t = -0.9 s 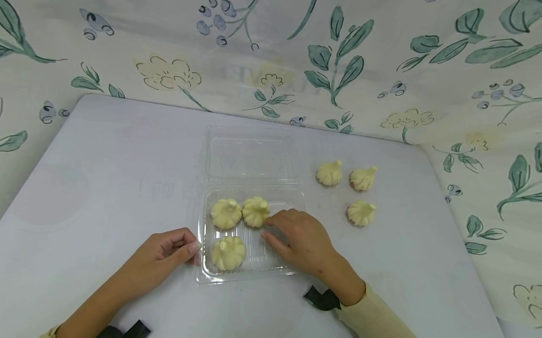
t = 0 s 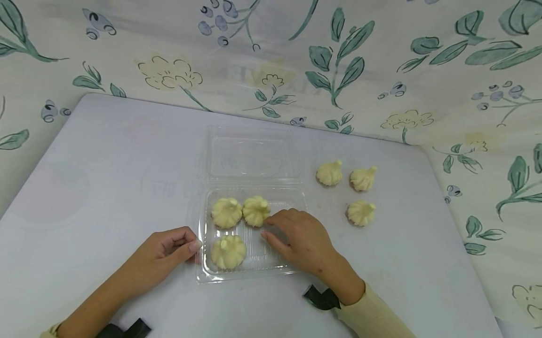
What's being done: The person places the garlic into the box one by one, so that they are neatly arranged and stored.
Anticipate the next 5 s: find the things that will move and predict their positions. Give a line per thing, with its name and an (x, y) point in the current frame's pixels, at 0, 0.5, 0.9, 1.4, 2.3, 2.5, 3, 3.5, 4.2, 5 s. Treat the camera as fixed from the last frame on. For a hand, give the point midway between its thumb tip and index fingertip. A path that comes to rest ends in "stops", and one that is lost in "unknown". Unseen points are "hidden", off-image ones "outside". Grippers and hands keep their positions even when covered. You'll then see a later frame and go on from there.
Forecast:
pale yellow garlic bulb: (361, 213) (361, 213) (361, 213) (361, 213) (361, 213) (361, 213) (361, 210) (359, 207) (356, 206) (352, 206)
right hand: (258, 231) (259, 231) (259, 231) (264, 227) (347, 191) (364, 190) (357, 205) (349, 205) (345, 204) (340, 199)

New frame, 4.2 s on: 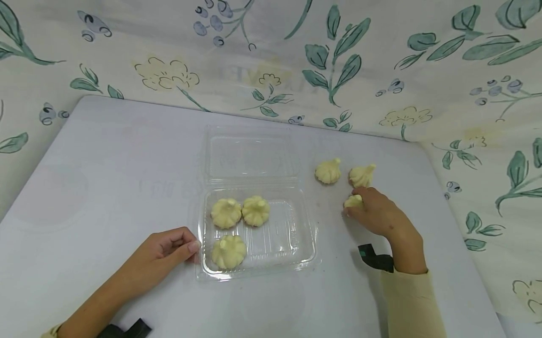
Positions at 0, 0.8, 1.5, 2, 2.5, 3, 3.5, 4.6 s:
right hand: (344, 202) (339, 197) (339, 196) (338, 195) (335, 196) (333, 197) (331, 197) (332, 202)

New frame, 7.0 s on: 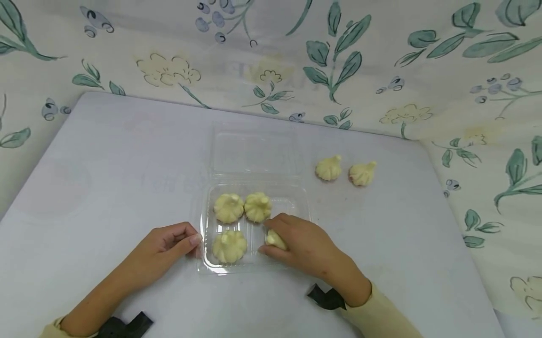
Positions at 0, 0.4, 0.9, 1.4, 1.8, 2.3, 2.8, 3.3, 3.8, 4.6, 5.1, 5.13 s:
right hand: (257, 238) (254, 238) (255, 236) (255, 236) (255, 235) (255, 235) (255, 235) (255, 235) (256, 236) (281, 216) (339, 163) (339, 161)

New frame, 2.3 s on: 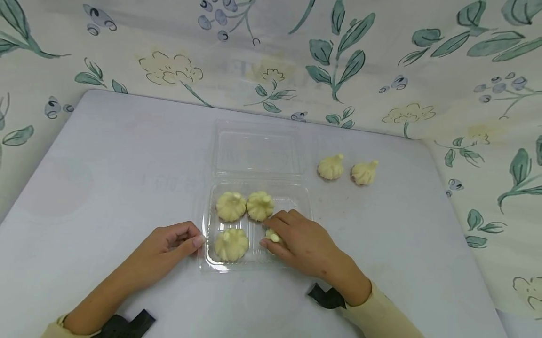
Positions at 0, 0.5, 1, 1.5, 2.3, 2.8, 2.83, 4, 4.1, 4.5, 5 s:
pale yellow garlic bulb: (330, 167) (330, 167) (330, 167) (330, 167) (330, 167) (330, 167) (330, 167) (323, 171) (323, 171) (322, 175) (326, 170)
right hand: (257, 234) (258, 234) (257, 234) (258, 235) (284, 215) (342, 162) (341, 161) (316, 162) (316, 162) (316, 166) (320, 159)

